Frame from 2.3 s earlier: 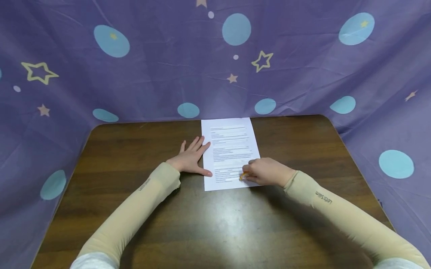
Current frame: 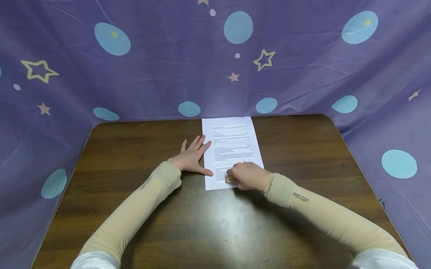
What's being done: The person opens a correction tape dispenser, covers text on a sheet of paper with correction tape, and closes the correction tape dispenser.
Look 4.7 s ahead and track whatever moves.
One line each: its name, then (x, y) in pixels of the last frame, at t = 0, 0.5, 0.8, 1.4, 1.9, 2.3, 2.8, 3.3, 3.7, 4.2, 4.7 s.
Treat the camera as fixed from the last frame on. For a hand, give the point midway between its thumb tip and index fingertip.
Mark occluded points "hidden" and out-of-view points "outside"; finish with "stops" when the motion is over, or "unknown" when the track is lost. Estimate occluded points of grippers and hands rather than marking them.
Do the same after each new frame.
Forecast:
orange and clear correction tape dispenser: (230, 179) (238, 178) (238, 178) (243, 173) (247, 161) (245, 156) (237, 157) (235, 159) (236, 160) (236, 163) (239, 164)
right hand: (229, 181) (237, 180) (238, 180) (242, 176) (243, 163) (238, 158) (230, 159) (228, 161) (230, 162) (230, 164) (233, 164)

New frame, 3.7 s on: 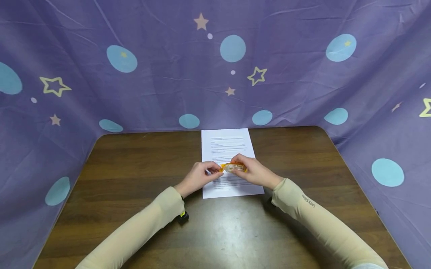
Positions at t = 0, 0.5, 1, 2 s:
orange and clear correction tape dispenser: (233, 167) (233, 170) (235, 171) (286, 142)
left hand: (218, 173) (218, 173) (220, 174) (206, 179)
right hand: (227, 169) (227, 171) (230, 171) (281, 145)

